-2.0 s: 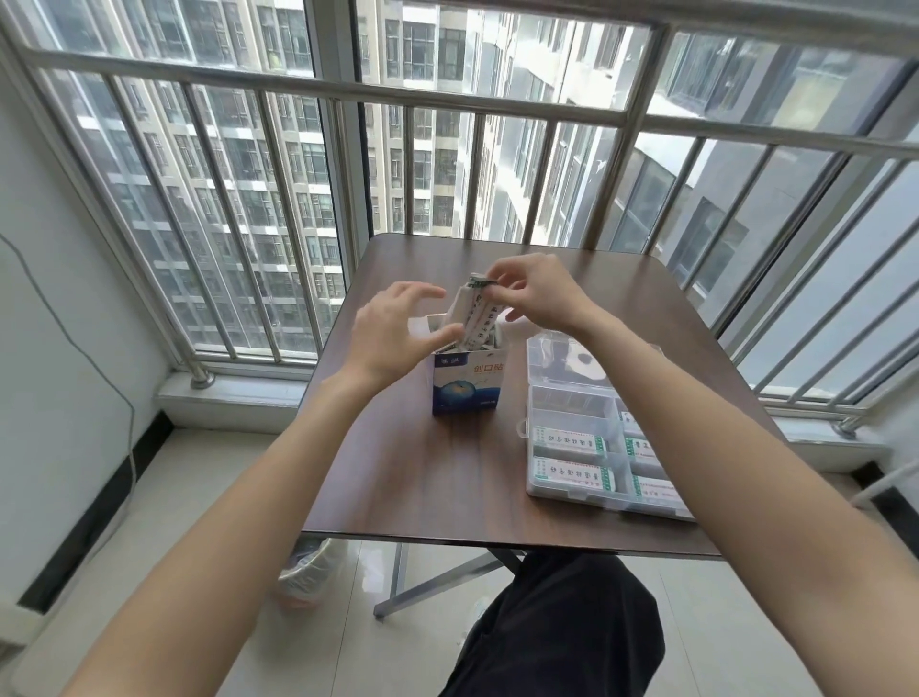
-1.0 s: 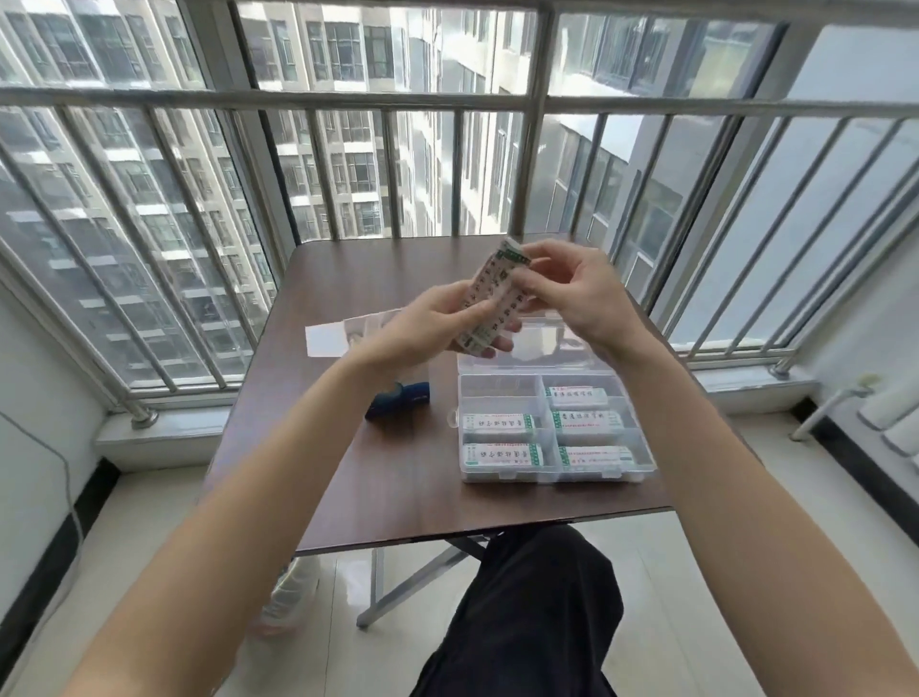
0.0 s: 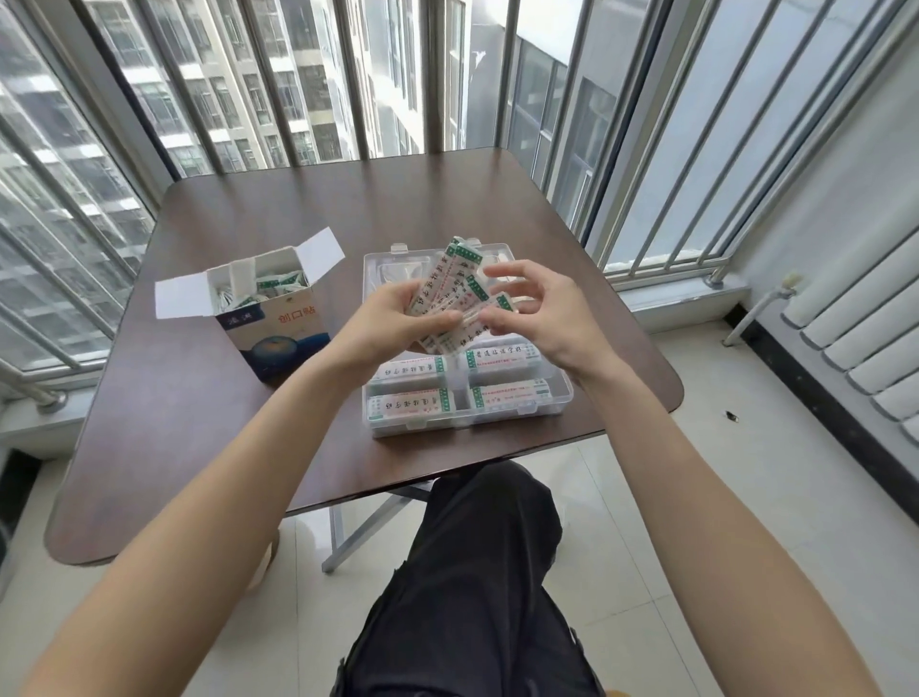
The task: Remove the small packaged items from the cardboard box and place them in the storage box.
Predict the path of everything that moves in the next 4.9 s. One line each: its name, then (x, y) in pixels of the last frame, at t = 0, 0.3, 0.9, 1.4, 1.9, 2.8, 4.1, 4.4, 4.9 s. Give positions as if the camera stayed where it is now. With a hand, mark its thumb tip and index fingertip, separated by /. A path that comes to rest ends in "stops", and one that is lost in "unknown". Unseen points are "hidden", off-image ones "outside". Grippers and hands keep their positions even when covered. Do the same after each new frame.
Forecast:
bunch of wrapped bandages: (451, 295) (460, 291) (428, 284) (441, 311) (452, 316) (498, 354) (466, 331) (450, 314) (406, 317)
white and green wrapped bandage: hidden hidden (518, 357) (502, 384) (501, 378) (509, 392) stops
left hand: (462, 316)/(463, 300) (461, 295)/(472, 299) (436, 298)/(443, 292) (447, 325)/(452, 316) (455, 330)/(459, 318) (488, 368)/(490, 369) (470, 341)/(481, 327) (456, 333)/(464, 322) (400, 301)/(414, 324)
right hand: (476, 316)/(485, 270) (475, 307)/(488, 276) (526, 347)/(529, 338) (510, 375)/(511, 378) (502, 382)/(503, 375) (566, 358)/(560, 365) (499, 385)/(504, 379) (500, 326)/(509, 327) (413, 310)/(416, 267)

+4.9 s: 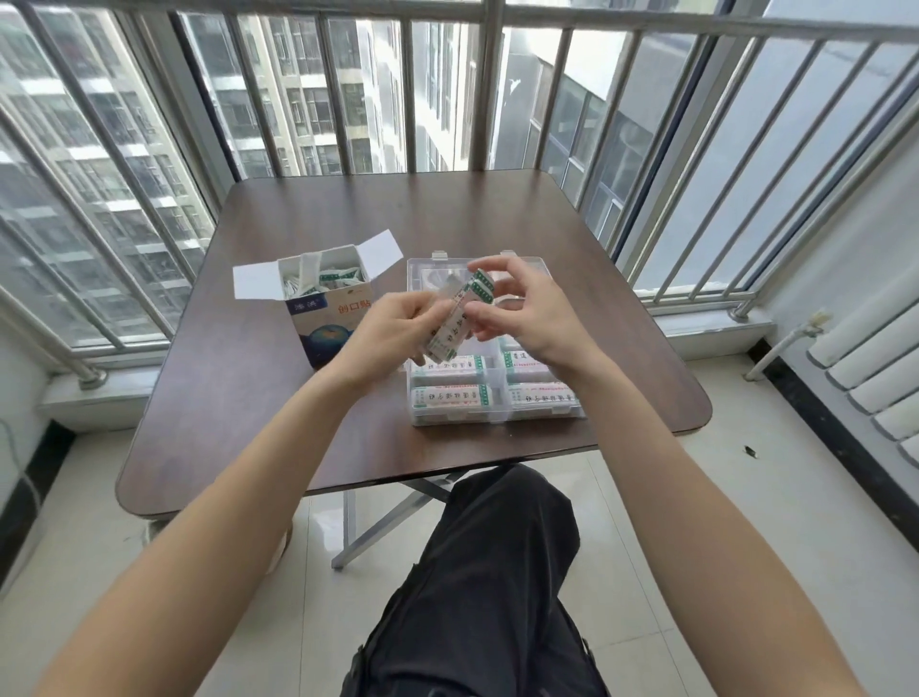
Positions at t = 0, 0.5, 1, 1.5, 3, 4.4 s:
bunch of wrapped bandages: (457, 315) (454, 293) (430, 270) (415, 295) (448, 334) (444, 343)
white and green wrapped bandage: hidden (475, 302) (457, 317) (445, 334) hidden hidden
left hand: (453, 300)/(463, 322) (450, 291)/(461, 302) (428, 261)/(434, 283) (422, 304)/(423, 281) (449, 330)/(440, 324) (446, 310)/(442, 309)
right hand: (464, 308)/(469, 270) (486, 296)/(495, 287) (481, 310)/(478, 302) (453, 326)/(444, 323) (452, 327)/(457, 327) (468, 284)/(470, 289)

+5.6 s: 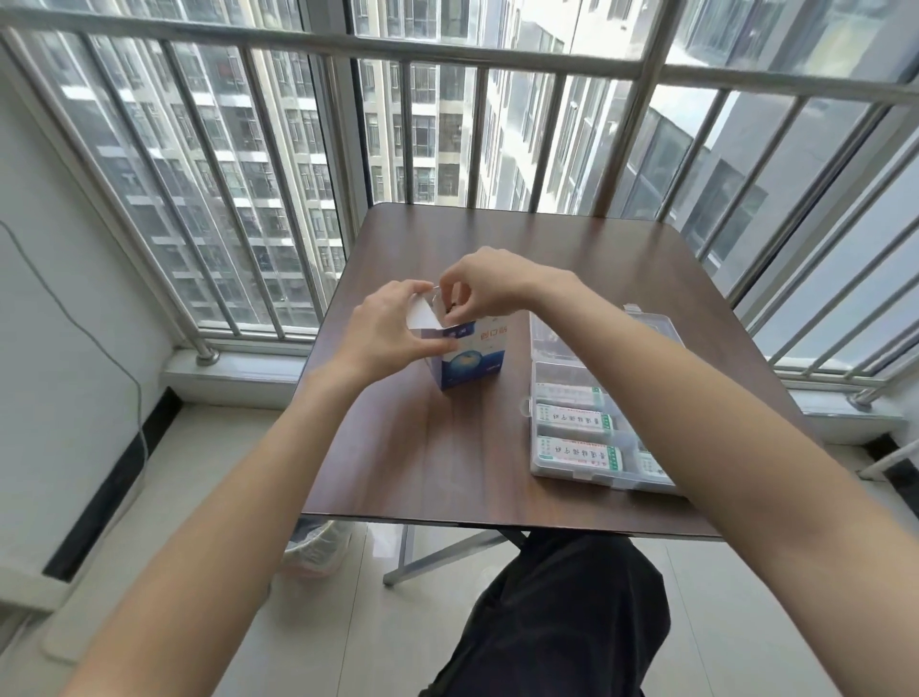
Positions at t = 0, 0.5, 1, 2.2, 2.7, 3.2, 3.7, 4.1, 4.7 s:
blue and white cardboard bandage box: (468, 345) (467, 344) (466, 344) (472, 322) stops
bunch of wrapped bandages: hidden (461, 295) (467, 291) (458, 296) (516, 258) (582, 328) (525, 346) (506, 350) (516, 352)
white and green wrapped bandage: hidden hidden hidden hidden hidden (625, 328) (616, 347) (569, 371) (563, 385)
left hand: (458, 340)/(432, 282) (456, 341)/(429, 283) (462, 340)/(430, 277) (452, 283)/(438, 286) (510, 222)/(509, 202) (605, 339)/(615, 335) (532, 339)/(544, 351) (511, 343)/(518, 357) (524, 346)/(532, 347)
right hand: (441, 320)/(446, 309) (457, 282)/(468, 291) (490, 273)/(459, 256) (450, 289)/(455, 287) (534, 247)/(530, 248) (609, 337)/(618, 306) (630, 342)/(631, 335) (574, 370)/(578, 363) (573, 368)/(571, 369)

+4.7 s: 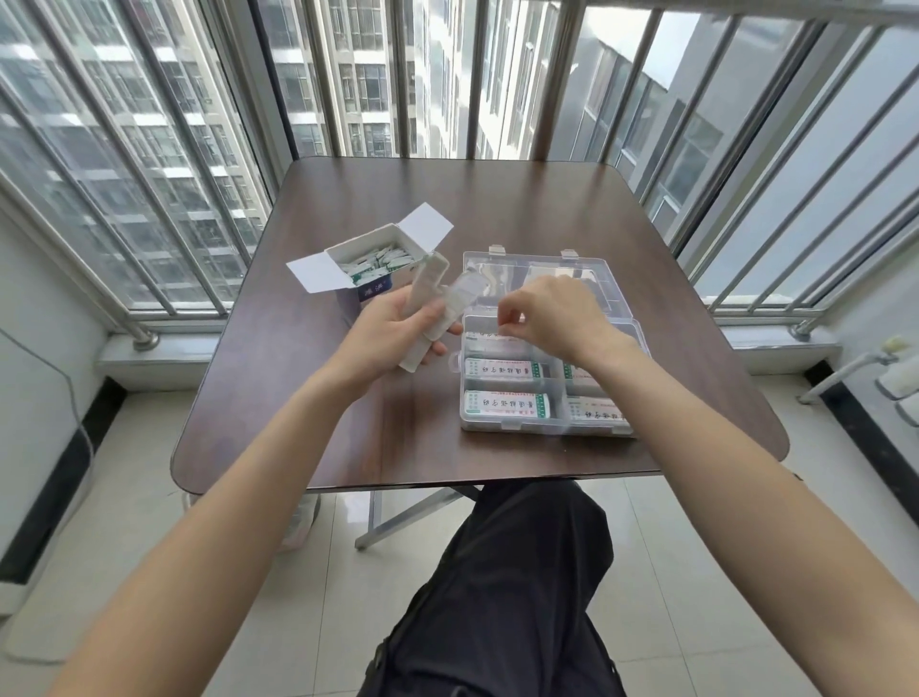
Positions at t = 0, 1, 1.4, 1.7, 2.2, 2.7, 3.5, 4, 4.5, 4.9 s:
bunch of wrapped bandages: (437, 306) (508, 283) (514, 310) (499, 327) (505, 332) (499, 338) (504, 342) stops
left hand: (444, 299)/(454, 300) (510, 286)/(488, 297) (491, 301)/(495, 283) (488, 314)/(486, 305) (496, 313)/(482, 319) (493, 318)/(484, 322) (508, 330)/(495, 322) (501, 329)/(498, 326) stops
right hand: (503, 319)/(503, 321) (520, 264)/(517, 257) (534, 315)/(532, 295) (515, 320)/(506, 309) (524, 325)/(511, 318) (513, 328)/(506, 327) (514, 330)/(511, 337) (508, 331)/(505, 330) (543, 314)/(531, 321) (543, 314)/(535, 323)

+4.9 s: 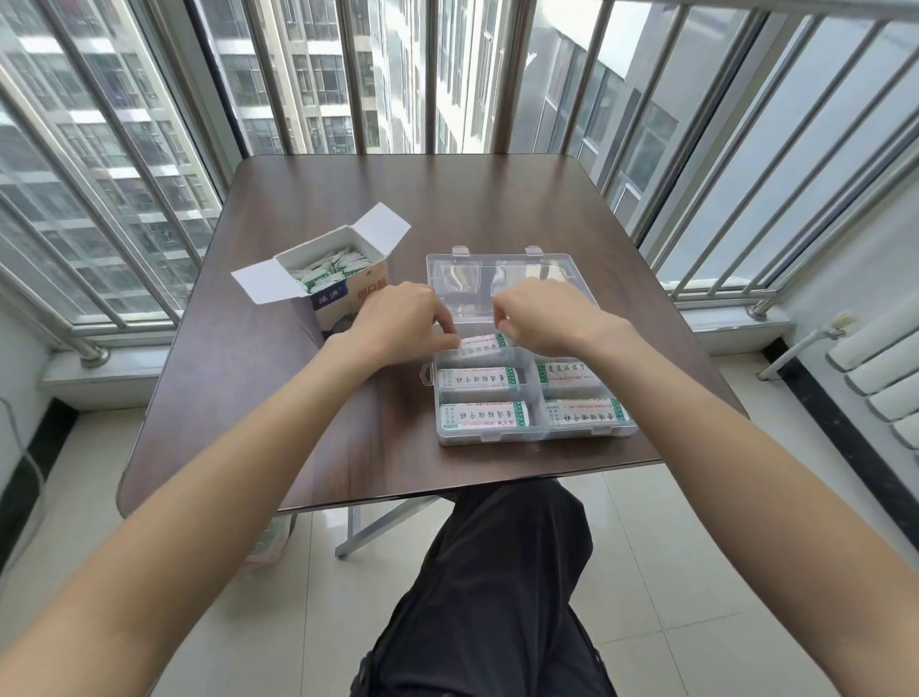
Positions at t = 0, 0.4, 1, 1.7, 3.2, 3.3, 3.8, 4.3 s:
blue and white cardboard bandage box: (333, 280) (333, 280) (333, 280) (334, 311) (333, 309) (334, 310) (335, 312) (331, 297)
bunch of wrapped bandages: hidden hidden hidden (314, 265) (323, 270) (327, 267) (340, 218) (385, 199)
left hand: (462, 333)/(459, 331) (466, 333)/(466, 332) (375, 277)/(359, 249) (335, 306)/(294, 241) (342, 306)/(297, 241) (340, 305)/(298, 240) (343, 311)/(298, 233) (387, 207)/(403, 207)
right hand: (510, 312)/(503, 321) (504, 321)/(493, 328) (431, 251)/(420, 249) (335, 253)/(312, 248) (330, 287)/(322, 276) (339, 285)/(318, 272) (351, 187)/(341, 186) (389, 177)/(388, 160)

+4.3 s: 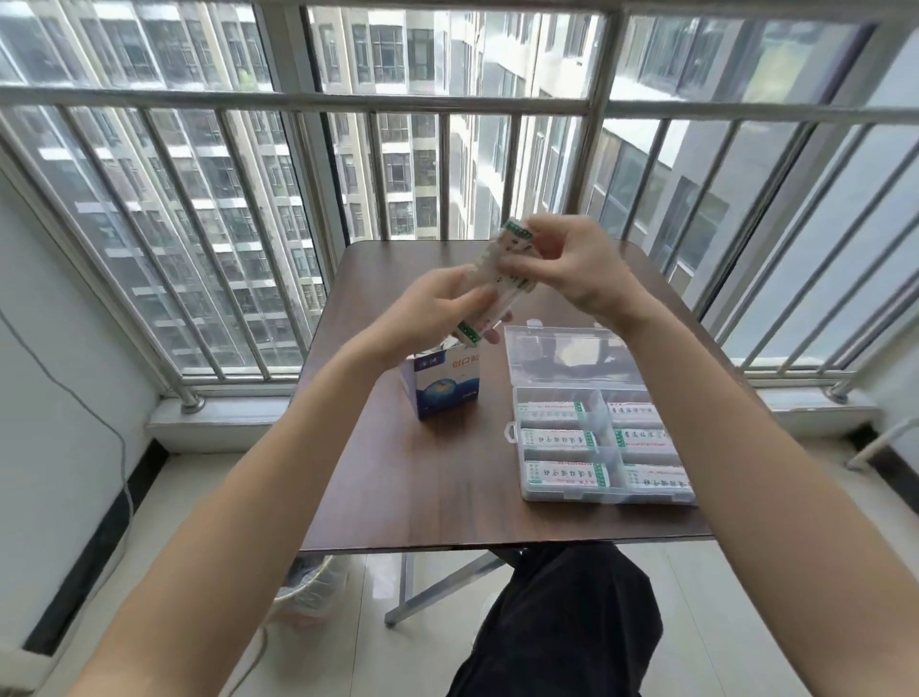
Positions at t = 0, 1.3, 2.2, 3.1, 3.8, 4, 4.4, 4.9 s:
bunch of wrapped bandages: (492, 283) (481, 370) (501, 369) (525, 355) (520, 335) (545, 344) (551, 358) (564, 387)
white and green wrapped bandage: hidden (554, 388) (544, 404) (557, 409) (557, 409) hidden hidden hidden
white and green wrapped bandage: hidden hidden hidden (543, 368) (566, 391) (550, 400) (542, 400) (557, 407)
left hand: (495, 290)/(505, 289) (482, 382)/(485, 395) (504, 382)/(513, 389) (530, 374)/(534, 362) (507, 345)/(501, 351) (526, 346)/(519, 355) (523, 350)/(517, 363) (562, 385)/(549, 384)
right hand: (499, 266)/(496, 253) (565, 376)/(568, 372) (543, 395)/(548, 391) (550, 368)/(565, 353) (582, 394)/(582, 377) (563, 397)/(560, 388) (560, 389)/(558, 388) (585, 382)/(579, 375)

